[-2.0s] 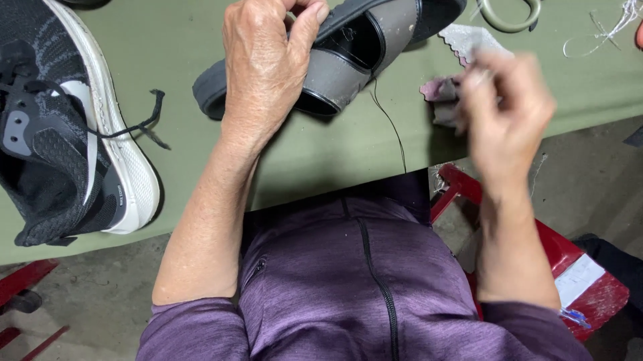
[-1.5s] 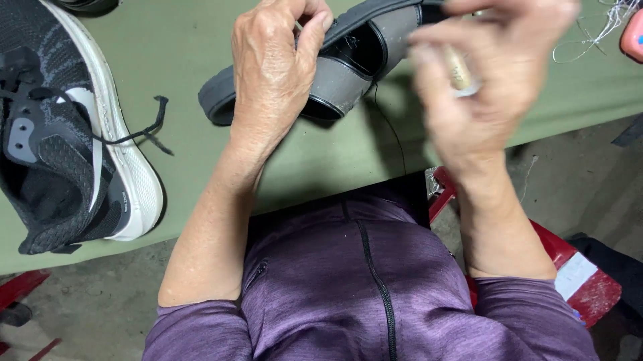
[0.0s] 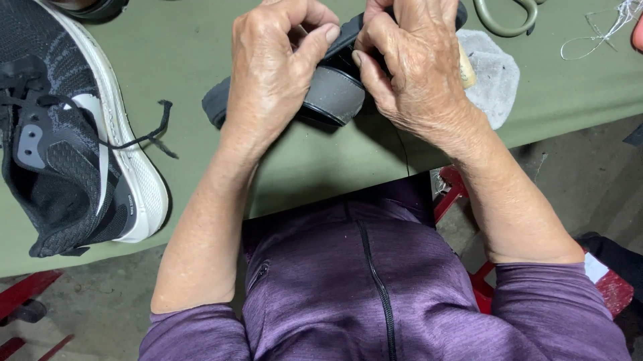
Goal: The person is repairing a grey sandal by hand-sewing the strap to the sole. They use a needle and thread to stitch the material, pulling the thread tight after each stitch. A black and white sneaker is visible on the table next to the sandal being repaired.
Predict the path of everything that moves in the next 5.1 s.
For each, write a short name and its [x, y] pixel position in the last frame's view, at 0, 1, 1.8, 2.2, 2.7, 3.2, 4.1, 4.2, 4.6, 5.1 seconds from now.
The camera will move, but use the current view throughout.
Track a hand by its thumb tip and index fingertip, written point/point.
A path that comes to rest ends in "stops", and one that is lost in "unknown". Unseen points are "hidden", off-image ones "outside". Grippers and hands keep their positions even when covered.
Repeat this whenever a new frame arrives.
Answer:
grey sandal with black sole: [332, 72] [338, 62] [358, 59] [345, 62] [348, 63] [367, 63] [364, 62] [360, 63] stops
black sewing thread: [404, 150] [404, 150] hidden hidden hidden [396, 112] [401, 104] [397, 86] [393, 63] [376, 61]
left hand: [335, 30]/[335, 30] [315, 44]/outside [321, 47]/[337, 17] [323, 53]/[333, 10] [325, 58]/[333, 24] [335, 59]/[339, 33] [333, 58]/[351, 41] [338, 51]/[354, 39] [331, 43]/[343, 44] [343, 36]/[344, 41]
right hand: [362, 50]/[369, 42] [367, 14]/[366, 22] [361, 47]/[358, 44] [353, 36]/[355, 36] [370, 50]/[368, 55] [413, 84]/[411, 65] [413, 73]/[424, 85] [395, 59]/[401, 70] [387, 58]/[396, 41] [376, 48]/[378, 45]

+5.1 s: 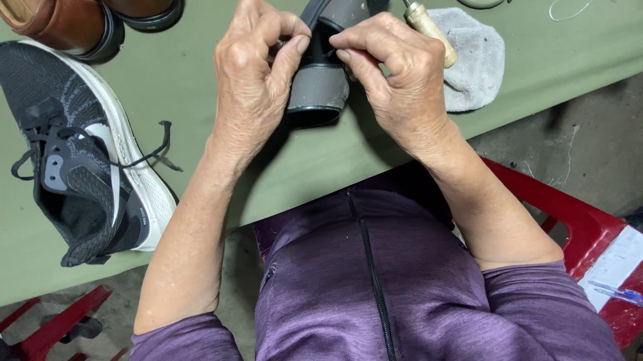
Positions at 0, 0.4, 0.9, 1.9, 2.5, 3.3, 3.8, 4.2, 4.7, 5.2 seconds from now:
black sewing thread: [332, 52] [310, 41] [311, 38] [312, 37] [310, 34] [311, 33] [411, 134] [409, 128] [400, 121] [398, 118]
right hand: [336, 41]/[335, 37] [315, 33]/[320, 34] [307, 31]/[320, 30] [312, 32]/[323, 36] [307, 27]/[315, 21] [316, 23]/[320, 31] [327, 42]/[331, 47] [318, 27]/[319, 28] [316, 34]/[315, 34] [328, 35]/[325, 37]

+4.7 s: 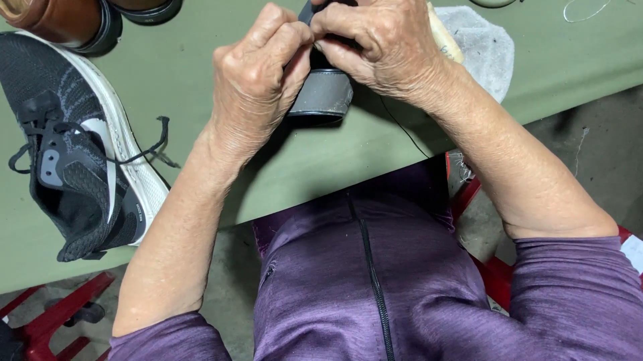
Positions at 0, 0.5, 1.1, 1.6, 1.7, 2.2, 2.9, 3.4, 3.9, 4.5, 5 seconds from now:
grey sandal with black sole: [321, 62] [318, 61] [319, 64] [313, 63] [315, 69] [314, 62] [317, 64] [331, 59] [326, 58] [318, 61] [306, 65]
black sewing thread: [400, 125] [398, 123] [400, 128] [399, 126] [399, 129] [409, 143] [392, 122] [379, 62] [470, 57] [329, 57] [318, 53]
left hand: [303, 31]/[308, 37] [301, 38]/[304, 44] [302, 38]/[304, 45] [302, 43]/[286, 24] [301, 44]/[287, 23] [292, 43]/[282, 21] [288, 49]/[313, 26] [308, 46]/[317, 40] [303, 36]/[303, 43] [305, 35]/[308, 30] [291, 42]/[288, 22]
right hand: [316, 32]/[315, 33] [328, 34]/[325, 36] [320, 33]/[321, 40] [317, 48]/[325, 28] [304, 48]/[311, 33] [338, 32]/[325, 31] [353, 48]/[355, 49] [379, 78]/[377, 80] [557, 9]/[540, 31] [355, 44]/[352, 36] [325, 48]/[339, 35]

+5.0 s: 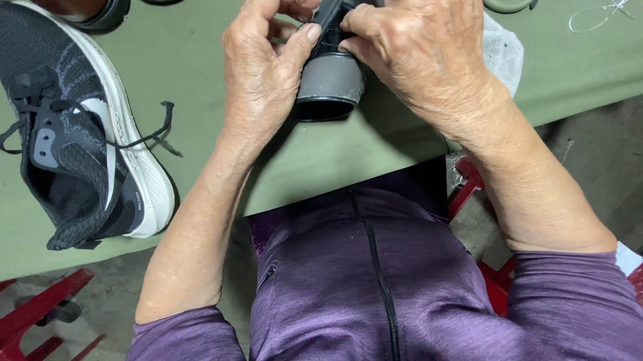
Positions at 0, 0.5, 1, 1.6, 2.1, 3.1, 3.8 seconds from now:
grey sandal with black sole: [328, 54] [337, 55] [340, 47] [341, 50] [333, 51] [330, 55] [339, 53]
black sewing thread: [336, 44] [445, 137] [400, 45] [408, 48] [346, 21] [347, 28] [364, 20]
left hand: [314, 30]/[314, 8] [336, 31]/[332, 23] [326, 18]/[328, 25] [325, 19]/[320, 36] [324, 18]/[324, 26] [308, 27]/[306, 29] [328, 34]/[331, 21]
right hand: [342, 40]/[359, 27] [342, 12]/[359, 30] outside/[439, 14] [431, 49]/[427, 49] [361, 16]/[349, 27] [351, 19]/[355, 14] [375, 11]/[379, 24]

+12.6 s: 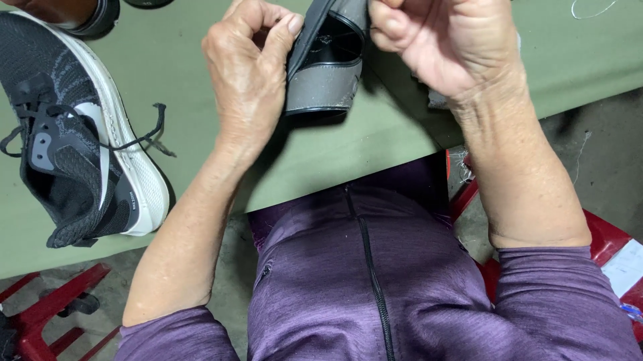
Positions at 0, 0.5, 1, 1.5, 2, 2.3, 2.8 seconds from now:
grey sandal with black sole: [323, 54] [324, 55] [320, 53] [328, 62] [317, 57] [307, 52] [323, 68]
black sewing thread: [347, 45] [394, 28] [418, 50] [380, 48] [354, 41] [331, 26] [543, 70]
left hand: [295, 16]/[291, 35] [286, 16]/[283, 36] [281, 13]/[279, 35] outside/[284, 12] outside/[271, 3] outside/[239, 13] outside/[283, 15]

